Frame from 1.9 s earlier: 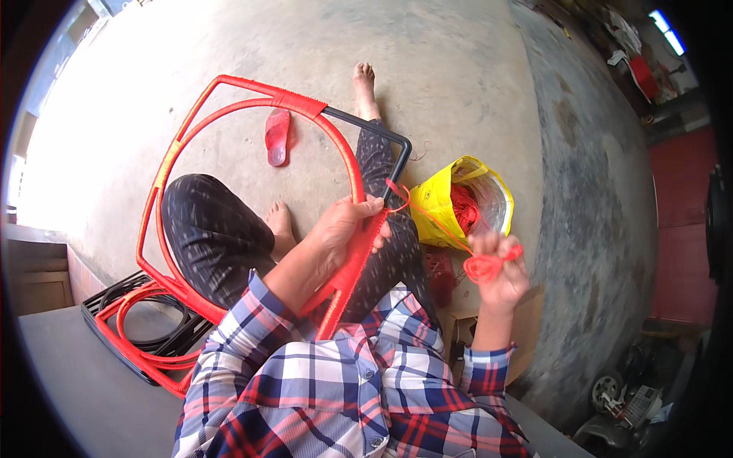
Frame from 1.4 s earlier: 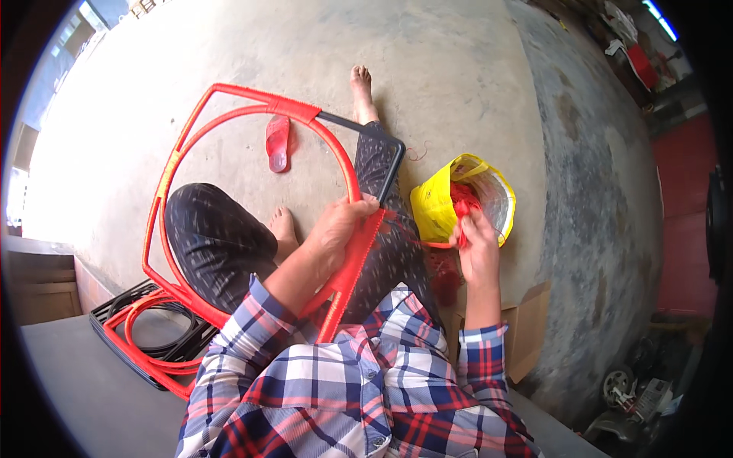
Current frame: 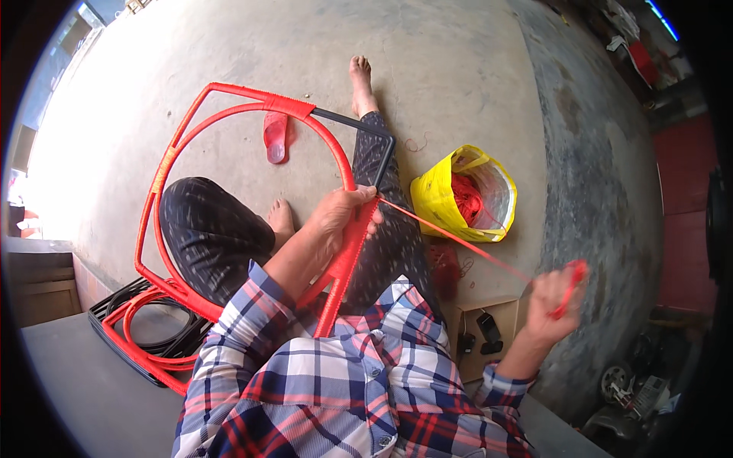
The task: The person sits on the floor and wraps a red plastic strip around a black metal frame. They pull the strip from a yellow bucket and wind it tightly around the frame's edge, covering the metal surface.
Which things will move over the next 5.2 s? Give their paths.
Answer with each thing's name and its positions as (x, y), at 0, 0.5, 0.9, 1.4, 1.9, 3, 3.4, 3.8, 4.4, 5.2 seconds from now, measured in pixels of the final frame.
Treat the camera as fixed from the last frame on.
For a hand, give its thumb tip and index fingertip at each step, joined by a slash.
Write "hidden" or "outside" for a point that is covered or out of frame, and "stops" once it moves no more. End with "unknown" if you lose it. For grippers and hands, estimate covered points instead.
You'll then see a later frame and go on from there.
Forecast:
red-wrapped metal frame with ring: (265, 204) (277, 197) (276, 193) (264, 202) (269, 201) (267, 200) (265, 203) (277, 195) (273, 195) (269, 200)
red plastic strip bundle: (569, 286) (390, 172) (402, 170) (511, 290) (456, 192) (511, 292) (562, 275) (402, 196) (414, 219) (458, 193)
left hand: (373, 187)/(376, 198) (385, 198)/(388, 207) (387, 196)/(388, 204) (368, 180)/(373, 191) (367, 192)/(369, 178) (377, 192)/(381, 199) (376, 183)/(376, 193) (385, 192)/(387, 201) (386, 188)/(387, 200) (372, 188)/(375, 183)
right hand: (568, 295)/(571, 284) (404, 194)/(414, 161) (411, 170)/(413, 156) (517, 282)/(510, 283) (451, 190)/(454, 184) (529, 275)/(527, 264) (575, 265)/(571, 259) (398, 209)/(402, 182) (419, 231)/(417, 217) (453, 195)/(459, 184)

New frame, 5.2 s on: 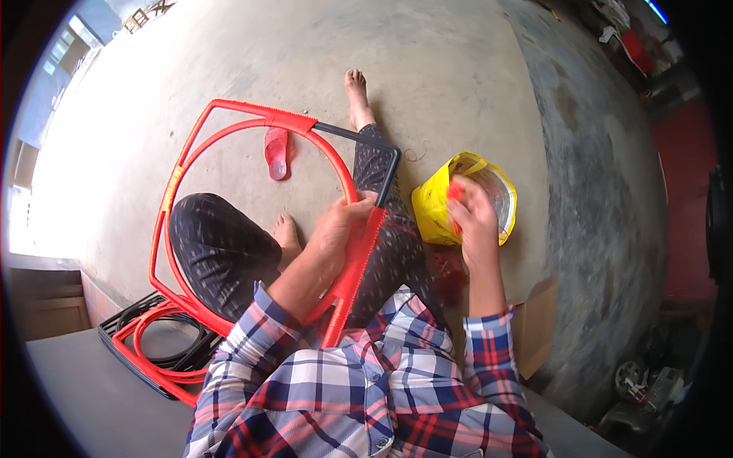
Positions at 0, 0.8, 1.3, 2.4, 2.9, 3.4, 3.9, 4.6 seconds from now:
red plastic strip bundle: (456, 202) (406, 201) (548, 291) (405, 228) (401, 168) (426, 225) (505, 290) (384, 192)
left hand: (370, 202)/(374, 196) (372, 199)/(380, 197) (368, 197)/(371, 205) (397, 198)/(398, 207) (397, 200)/(398, 207) (392, 197)/(393, 205) (372, 184)/(374, 197) (371, 194)/(363, 171)
right hand: (451, 204)/(456, 192) (423, 211)/(428, 210) (558, 297)/(557, 282) (402, 244)/(397, 235) (394, 180)/(393, 162) (432, 229)/(430, 221) (515, 273)/(506, 277) (391, 179)/(395, 173)

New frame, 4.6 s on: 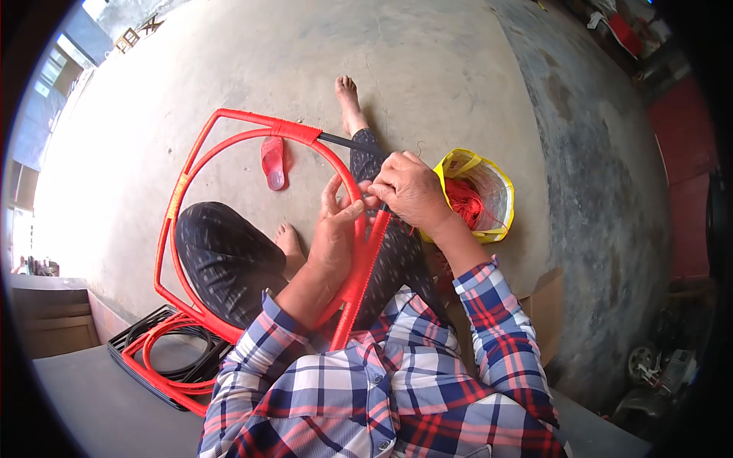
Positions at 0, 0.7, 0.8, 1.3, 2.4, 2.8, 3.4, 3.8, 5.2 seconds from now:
red plastic strip bundle: (372, 197) (466, 230) (519, 254) (496, 248) (512, 262) (465, 223) (386, 192) (454, 233) (387, 177)
left hand: (358, 201)/(350, 178) (371, 204)/(378, 208) (372, 203)/(379, 211) (369, 198)/(369, 206) (368, 200)/(369, 211) (372, 204)/(375, 208) (359, 198)/(367, 183) (370, 204)/(379, 211) (384, 208)/(386, 218)
right hand: (378, 184)/(382, 178) (474, 232)/(477, 230) (514, 257)/(516, 245) (497, 257)/(494, 246) (513, 259)/(504, 256) (467, 221)/(465, 218) (408, 198)/(415, 188) (472, 226)/(477, 222) (404, 184)/(401, 174)

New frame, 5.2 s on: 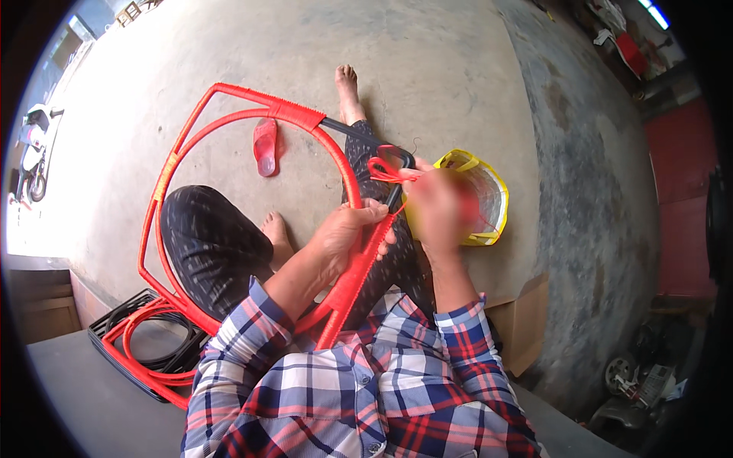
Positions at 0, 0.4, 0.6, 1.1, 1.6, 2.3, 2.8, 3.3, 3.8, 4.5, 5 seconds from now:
red plastic strip bundle: (389, 173) (497, 257) (486, 298) (463, 217) (375, 172) (539, 314) (450, 259) (392, 179) (438, 238) (467, 275) (390, 201)
left hand: (384, 205)/(385, 215) (376, 200)/(377, 209) (363, 185)/(368, 196) (366, 195)/(371, 195) (354, 189)/(363, 173) (366, 195)/(374, 205) (372, 198)/(374, 205) (381, 203)/(382, 211) (374, 198)/(373, 208) (370, 189)/(374, 198) (351, 191)/(353, 197)
right hand: (406, 181)/(404, 172) (521, 253)/(512, 249) (495, 284)/(486, 284) (462, 212)/(462, 202) (426, 176)/(425, 166) (555, 308)/(547, 300) (459, 260)/(453, 246) (395, 190)/(392, 161) (436, 230)/(437, 227) (467, 250)/(466, 256) (374, 195)/(372, 204)

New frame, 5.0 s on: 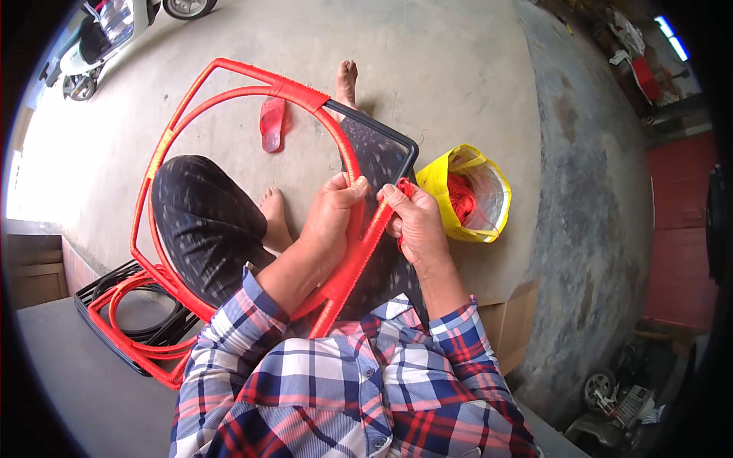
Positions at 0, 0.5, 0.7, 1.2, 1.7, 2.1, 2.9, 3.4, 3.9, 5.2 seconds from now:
red plastic strip bundle: (404, 192) (395, 213) (390, 218) (432, 230) (474, 245) (446, 200) (391, 181) (393, 165) (500, 287) (388, 258)
left hand: (365, 178)/(366, 184) (366, 185)/(367, 189) (367, 183)/(370, 188) (384, 192)/(388, 205) (382, 192)/(381, 199) (382, 184)/(384, 188) (364, 177)/(382, 180) (366, 175)/(387, 193) (386, 193)/(388, 203) (384, 193)/(386, 200)
right hand: (389, 184)/(385, 194) (374, 211)/(371, 218) (368, 222)/(369, 225) (424, 225)/(414, 237) (483, 230)/(473, 229) (443, 201)/(445, 191) (409, 206)/(416, 192) (395, 190)/(390, 185) (511, 275)/(503, 273) (393, 250)/(392, 226)

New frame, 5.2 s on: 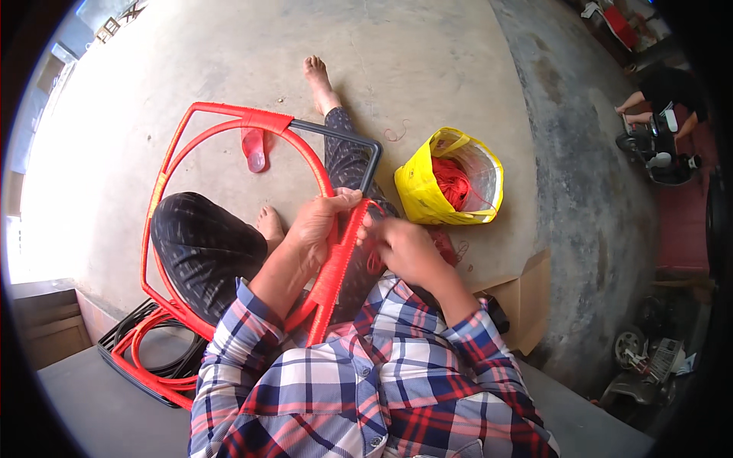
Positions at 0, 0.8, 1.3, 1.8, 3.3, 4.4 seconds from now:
red plastic strip bundle: (376, 254) (377, 176) (441, 277) (356, 155) (461, 227) (518, 253)
left hand: (356, 192)/(360, 199) (364, 195)/(367, 204) (353, 186)/(358, 195) (339, 191)/(331, 165) (355, 188)/(356, 196) (353, 188)/(354, 198)
right hand: (380, 245)/(373, 223) (391, 178)/(393, 169) (453, 260)/(445, 260) (372, 159)/(381, 160) (476, 241)/(468, 224) (507, 260)/(503, 255)

